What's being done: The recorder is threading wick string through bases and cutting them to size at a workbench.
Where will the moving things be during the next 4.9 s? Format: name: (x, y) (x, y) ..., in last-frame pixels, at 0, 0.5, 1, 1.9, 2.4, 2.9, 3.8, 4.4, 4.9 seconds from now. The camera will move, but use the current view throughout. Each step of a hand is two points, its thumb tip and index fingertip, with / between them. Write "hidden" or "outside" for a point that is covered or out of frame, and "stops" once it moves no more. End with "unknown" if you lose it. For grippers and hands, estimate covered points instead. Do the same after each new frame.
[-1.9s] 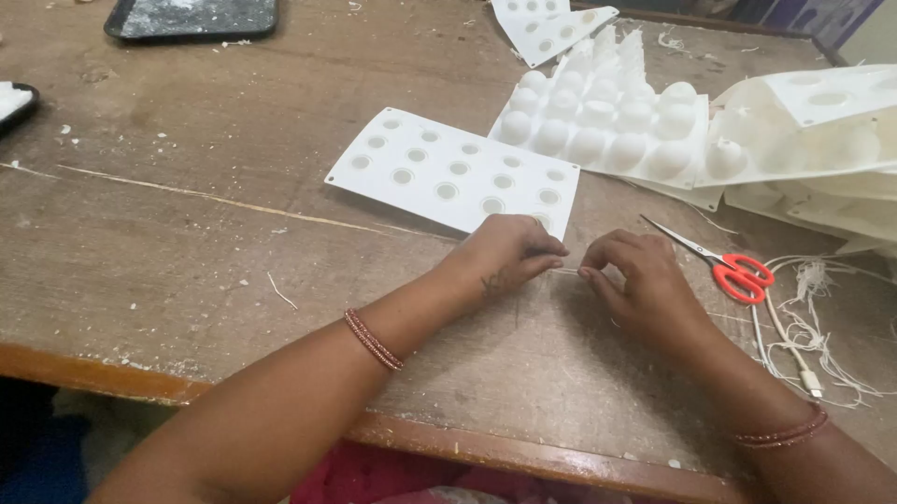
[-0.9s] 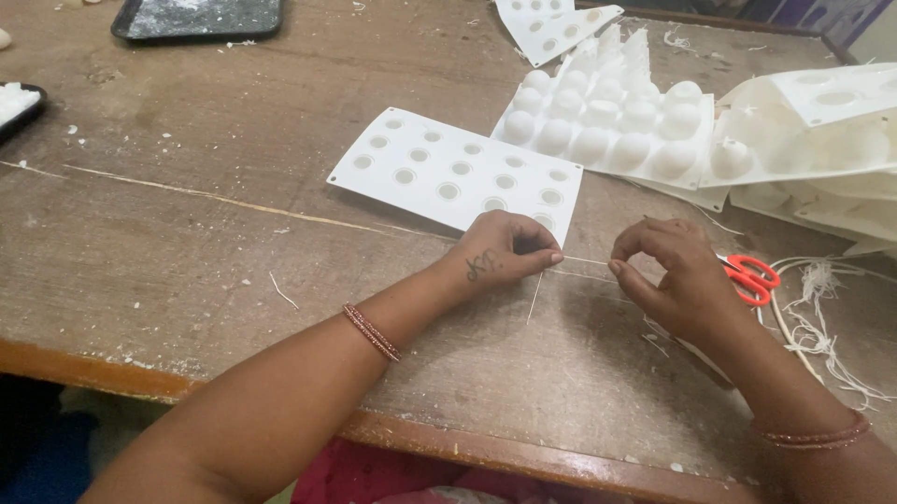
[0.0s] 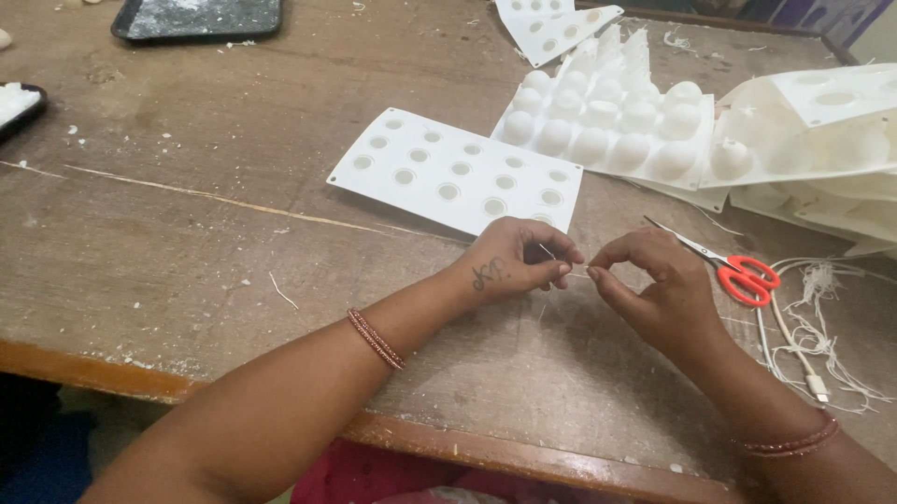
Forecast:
thin metal needle: (552, 256) (565, 255) (578, 255) hidden hidden hidden hidden hidden (565, 302)
white wick string: (583, 266) (575, 272) (587, 267) (610, 257) (600, 266) stops
left hand: (569, 270)/(576, 260) (575, 241)/(579, 228) (564, 230)/(556, 224) (577, 271)/(580, 264) (592, 277)/(591, 270) stops
right hand: (596, 274)/(602, 268) (582, 294)/(577, 284) (597, 284)/(593, 281) (625, 261)/(623, 259) (610, 271)/(611, 274) (612, 265)/(611, 268) stops

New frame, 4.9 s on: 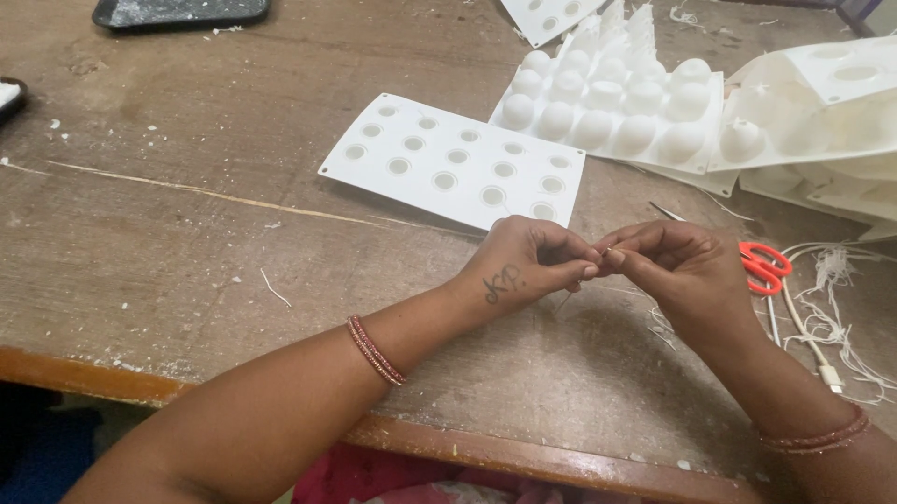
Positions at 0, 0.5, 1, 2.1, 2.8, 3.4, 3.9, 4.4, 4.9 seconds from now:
thin metal needle: (565, 297) (565, 297) (566, 296) (565, 298) (572, 275) (570, 282) (569, 288) (573, 294) (577, 301)

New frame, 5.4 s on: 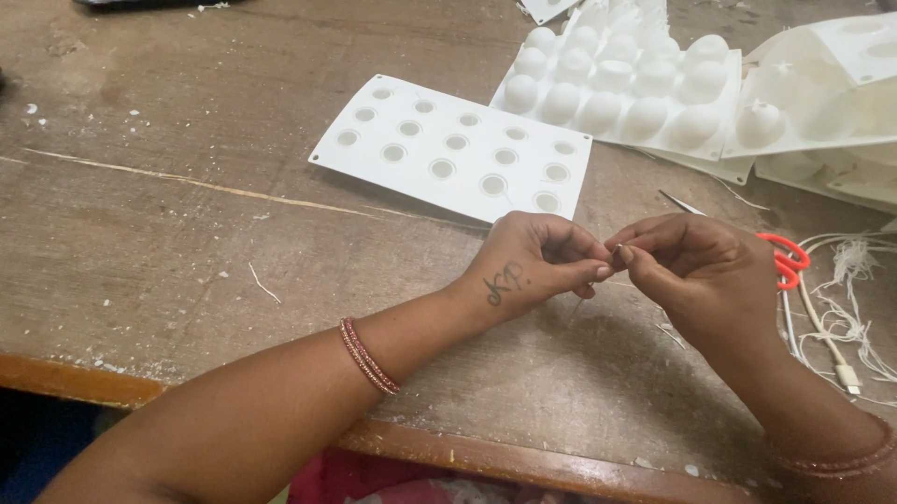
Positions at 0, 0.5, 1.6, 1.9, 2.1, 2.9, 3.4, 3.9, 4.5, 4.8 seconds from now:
orange-handled scissors: (778, 256) (778, 256) (778, 256) (778, 256) (778, 256) (744, 245) (736, 243) (707, 216) (674, 239) (641, 249)
thin metal needle: (577, 304) (579, 303) (580, 283) (588, 254) (601, 233) hidden hidden hidden hidden hidden
white wick string: (618, 246) (618, 250) (616, 246) (611, 250) (609, 256) (606, 257) (597, 257) (591, 242) (576, 220) (580, 219)
left hand: (608, 268)/(605, 263) (610, 268)/(606, 264) (609, 253)/(613, 244) (604, 242)/(607, 241) (604, 246)/(612, 252) (602, 264)/(598, 271) (594, 260)/(583, 267) (588, 245)/(581, 250) (571, 225)/(570, 225) (577, 223)/(574, 229)
right hand: (628, 255)/(628, 249) (629, 257)/(628, 253) (627, 252)/(624, 246) (615, 266)/(622, 248) (613, 275)/(619, 256) (668, 230)/(669, 240) (767, 261)/(776, 253) (721, 243)/(739, 224) (686, 270)/(675, 271) (640, 294)/(650, 278)

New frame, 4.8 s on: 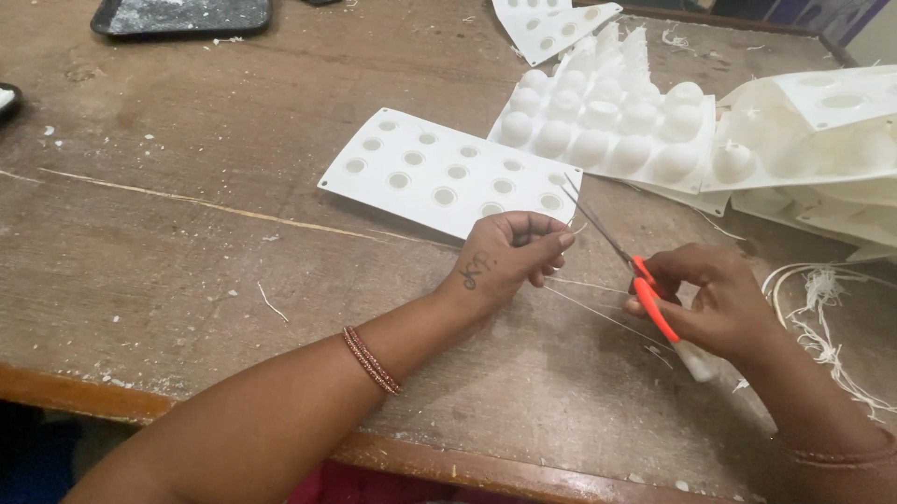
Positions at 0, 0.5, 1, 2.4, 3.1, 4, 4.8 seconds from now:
orange-handled scissors: (632, 265) (619, 267) (622, 261) (617, 238) stops
white wick string: (575, 235) (574, 237) (572, 248) (593, 266) (593, 276) (610, 271) (611, 270)
left hand: (573, 238)/(569, 244) (573, 239)/(571, 245) (574, 239)/(571, 247) (591, 263)/(586, 266) (594, 269)/(596, 268) (588, 284)/(591, 278) (596, 287)/(596, 284)
right hand: (631, 308)/(640, 292) (630, 301)/(638, 277) (630, 285)/(637, 276) (599, 284)/(592, 266) (601, 284)/(590, 271) (619, 278)/(616, 284) (618, 279)/(614, 283)

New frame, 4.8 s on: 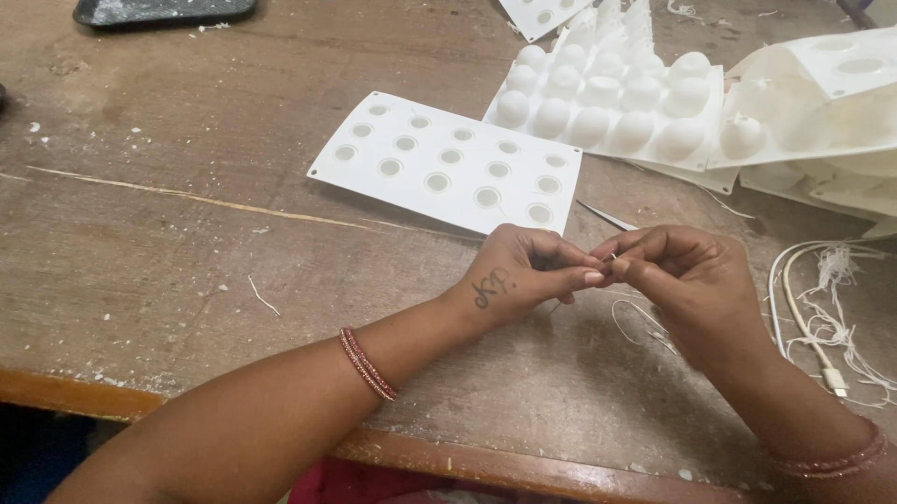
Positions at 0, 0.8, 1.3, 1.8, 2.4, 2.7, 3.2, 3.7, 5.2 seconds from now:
left hand: (598, 276)/(599, 274) (599, 282)/(598, 277) (599, 286)/(600, 280) (600, 283)/(598, 278) (600, 286)/(599, 280) (601, 286)/(601, 278) (601, 285)/(599, 278) (601, 286)/(600, 276) (599, 274)/(612, 261)

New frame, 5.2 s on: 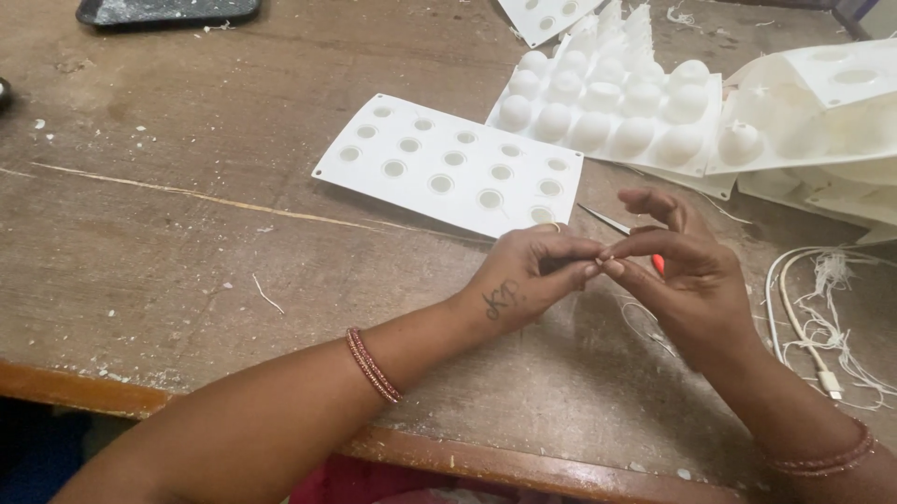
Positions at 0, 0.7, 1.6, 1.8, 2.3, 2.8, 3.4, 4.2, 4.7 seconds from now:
orange-handled scissors: (638, 237) (638, 237) (671, 215) (644, 221) (623, 261) (602, 269) (601, 266) (668, 254) (657, 255)
thin metal needle: hidden (542, 298) (540, 268) (541, 266) (541, 265) (545, 268) (543, 269) (557, 278) (559, 283)
white wick string: (601, 262) (591, 266) (569, 235) (570, 235) (564, 229) (570, 237) (567, 239) (583, 245) (586, 247)
left hand: (598, 273)/(611, 260) (587, 266)/(580, 272) (565, 226)/(566, 236) (566, 227)/(567, 236) (562, 222)/(564, 231) (567, 229)/(572, 233) (563, 225)/(569, 232) (580, 241)/(586, 250) (590, 253)/(597, 254)
right hand: (606, 274)/(610, 267) (682, 243)/(685, 238) (690, 257)/(683, 257) (670, 257)/(658, 250) (610, 295)/(614, 291) (587, 301)/(601, 296) (586, 292)/(597, 293) (692, 274)/(716, 281) (636, 261)/(632, 242)

